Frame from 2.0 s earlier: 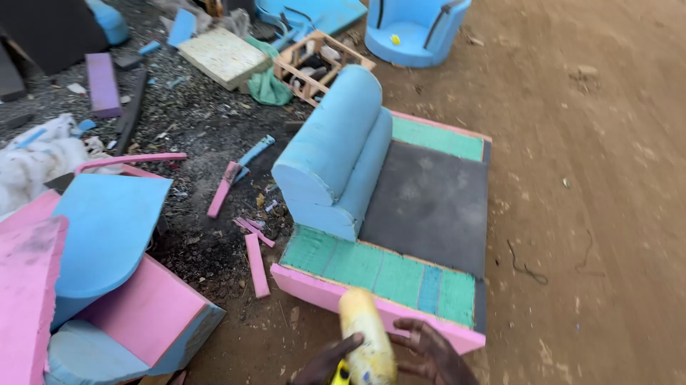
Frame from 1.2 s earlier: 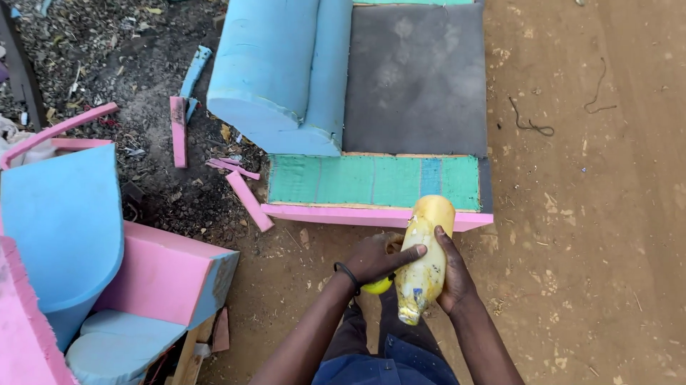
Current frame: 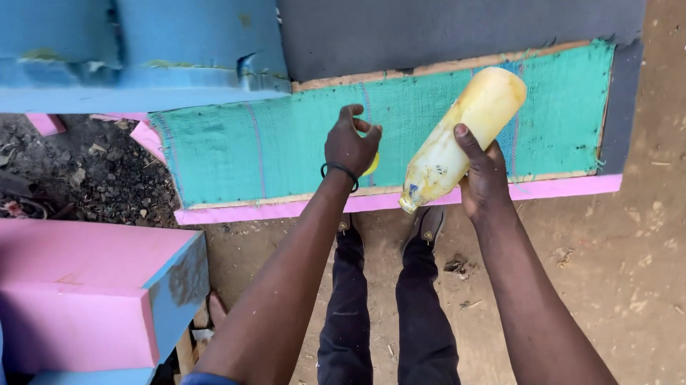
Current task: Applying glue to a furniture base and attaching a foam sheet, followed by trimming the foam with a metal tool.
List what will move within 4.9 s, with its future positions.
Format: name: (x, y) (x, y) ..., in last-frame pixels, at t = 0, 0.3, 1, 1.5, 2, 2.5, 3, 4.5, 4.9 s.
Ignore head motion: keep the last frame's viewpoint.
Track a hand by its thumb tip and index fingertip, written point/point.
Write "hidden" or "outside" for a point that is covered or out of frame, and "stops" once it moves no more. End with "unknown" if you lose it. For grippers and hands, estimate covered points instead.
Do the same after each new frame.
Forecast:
yellowish plastic glue bottle: (465, 137) (460, 143) (456, 148) (454, 152) (464, 154) (549, 141) (649, 124) (560, 108) (667, 88)
bright yellow tape measure: (369, 163) hidden hidden hidden hidden hidden hidden (397, 108) (395, 97)
left hand: (378, 129)/(363, 112) (371, 125)/(359, 109) (370, 127)/(355, 112) (367, 127)/(354, 112) (368, 127)/(356, 112) (370, 127)/(355, 112) (419, 106)/(406, 84) (407, 121)/(391, 89) (390, 117)/(390, 79)
right hand: (453, 116)/(462, 120) (445, 127)/(462, 131) (442, 131)/(463, 138) (440, 136)/(462, 144) (455, 137)/(465, 136) (599, 120)/(562, 109) outside/(679, 100) (610, 118)/(580, 87) (673, 85)/outside

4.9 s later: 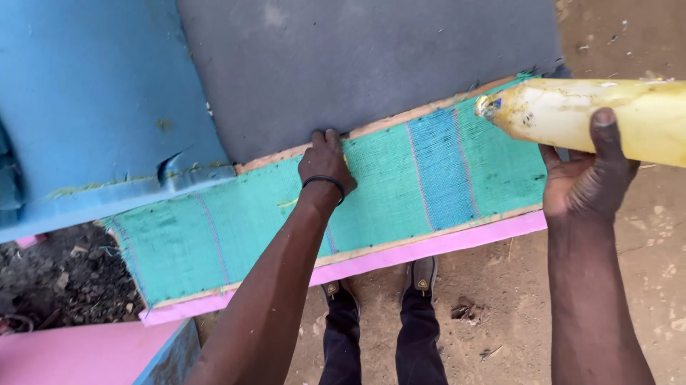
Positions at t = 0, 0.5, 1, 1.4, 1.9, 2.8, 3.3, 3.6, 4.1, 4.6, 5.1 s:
yellowish plastic glue bottle: (595, 118) (538, 103) outside outside outside outside outside outside (604, 271) outside (550, 282)
left hand: (343, 180)/(334, 144) (343, 159)/(329, 138) (339, 185)/(325, 134) (338, 182)/(325, 133) (340, 187)/(325, 143) (338, 187)/(322, 145) (338, 187)/(319, 147) stops
right hand: (595, 118)/(632, 100) (474, 128)/(548, 88) (629, 67)/outside (633, 103)/outside (643, 55)/outside (656, 213)/outside (678, 173)/outside (676, 235)/outside (572, 265)/(635, 262) outside (522, 282)/(567, 263)

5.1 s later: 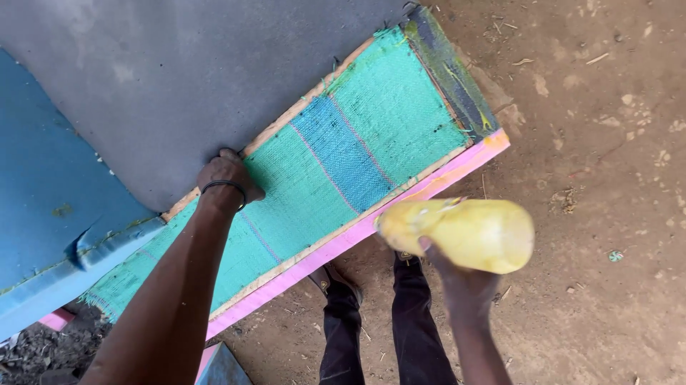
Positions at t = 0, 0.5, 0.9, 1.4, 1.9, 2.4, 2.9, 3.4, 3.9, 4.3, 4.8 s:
yellowish plastic glue bottle: (458, 233) (561, 163) (386, 269) (363, 284) (365, 280) (292, 294) (347, 232) (273, 226) (304, 165) (243, 170) (323, 120)
bright yellow tape measure: hidden hidden (249, 185) (216, 306) (214, 303) (211, 309) hidden hidden hidden hidden hidden
left hand: (259, 198)/(229, 165) (260, 197)/(233, 162) (270, 199)/(245, 176) (241, 296)/(219, 305) (236, 299)/(220, 301) (226, 301)/(216, 300) (228, 303)/(208, 307) (230, 299)/(210, 303) (224, 305)/(209, 306) stops
right hand: (425, 243)/(477, 207) (539, 166)/(610, 138) (339, 277)/(396, 250) (336, 293)/(377, 265) (345, 282)/(377, 269) (271, 320)/(296, 275) (324, 240)/(354, 213) (256, 251)/(278, 208) (310, 179)/(321, 147) (224, 199)/(249, 156) (288, 128)/(330, 103)

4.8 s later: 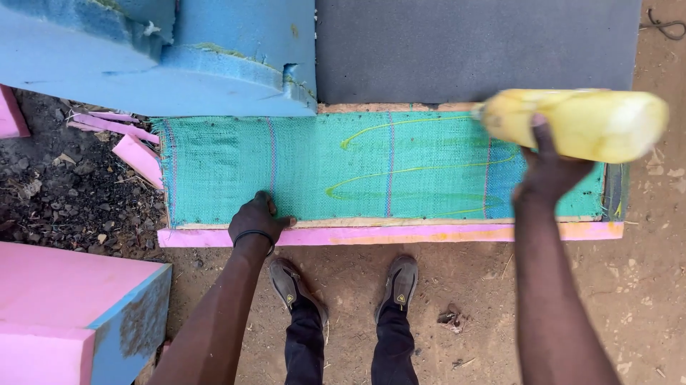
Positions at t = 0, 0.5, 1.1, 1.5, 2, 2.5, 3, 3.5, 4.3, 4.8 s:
yellowish plastic glue bottle: (573, 124) (390, 112) (634, 179) (554, 201) (407, 182) (266, 143) (141, 121) (113, 185) (190, 231) (222, 234)
left hand: (291, 221)/(272, 211) (288, 222)/(271, 210) (294, 222)/(270, 214) (293, 223)/(269, 214) (296, 222)/(269, 206) (290, 220)/(273, 199) (275, 223)/(272, 216) (174, 266)/(173, 267) (179, 266)/(154, 247) (179, 267)/(167, 248)
right hand: (534, 111)/(589, 117) (349, 138)/(399, 108) (624, 172)/(657, 172) (518, 200)/(568, 179) (372, 196)/(413, 159) (257, 167)/(274, 122) (138, 158)/(145, 120) (128, 224)/(116, 180) (182, 266)/(187, 210) (237, 255)/(223, 201)

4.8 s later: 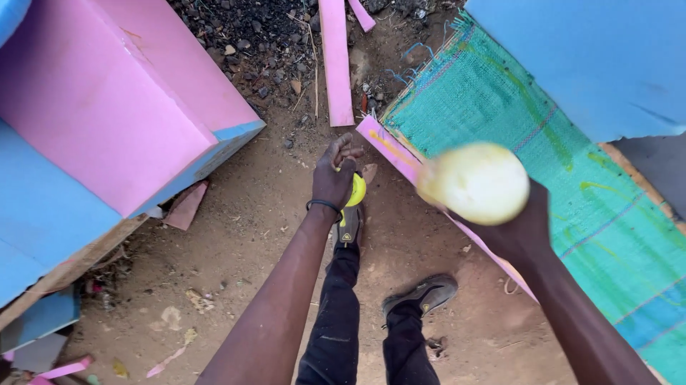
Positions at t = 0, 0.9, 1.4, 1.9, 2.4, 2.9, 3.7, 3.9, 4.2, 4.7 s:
yellowish plastic glue bottle: (473, 183) (423, 128) (483, 180) (538, 233) (546, 240) (595, 256) (681, 382) (590, 286) outside outside
bright yellow tape measure: (354, 190) (472, 375) (468, 375) (482, 383) outside outside outside outside outside outside
left hand: (351, 158)/(352, 133) (453, 337)/(457, 318) (451, 351)/(452, 330) (465, 353)/(466, 332) (471, 356)/(473, 337) (474, 356)/(475, 338) (487, 371)/(485, 350) (482, 361)/(478, 340) (499, 361)/(492, 340) (506, 358)/(496, 342)
right hand: (475, 213)/(509, 159) (403, 172)/(425, 117) (459, 221)/(478, 158) (522, 276)/(547, 221) (523, 280)/(547, 216) (559, 285)/(571, 236) (644, 359)/outside (566, 288)/(591, 277) (652, 318)/outside outside

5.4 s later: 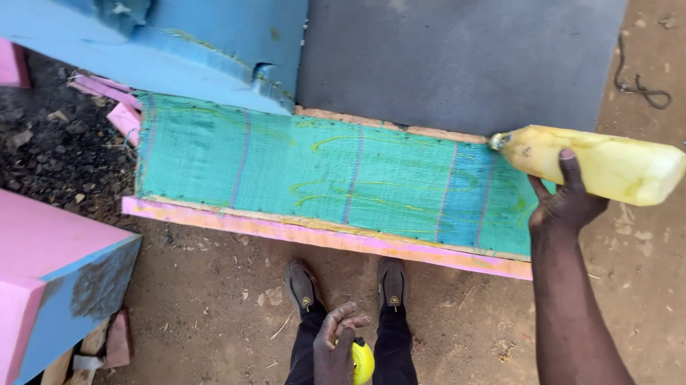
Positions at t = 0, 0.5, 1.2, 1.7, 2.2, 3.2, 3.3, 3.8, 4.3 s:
yellowish plastic glue bottle: (590, 161) (444, 134) (163, 132) (143, 148) (188, 197) (304, 113) (309, 115) (298, 130) (338, 151)
bright yellow tape measure: (360, 361) (347, 356) (278, 344) (246, 353) (251, 363) (275, 352) (279, 348) (273, 355) (256, 348)
left hand: (350, 326)/(354, 307) (333, 318)/(338, 303) (257, 315)/(264, 295) (221, 327)/(229, 310) (228, 334)/(237, 315) (253, 317)/(263, 299) (257, 316)/(265, 298) (256, 320)/(263, 303) (236, 307)/(250, 292)
right hand: (564, 154)/(599, 154) (419, 135)/(456, 122) (161, 163)/(185, 131) (157, 173)/(174, 127) (190, 216)/(213, 178) (289, 111)/(334, 105) (295, 111)/(336, 106) (286, 120)/(329, 127) (372, 145)/(359, 148)

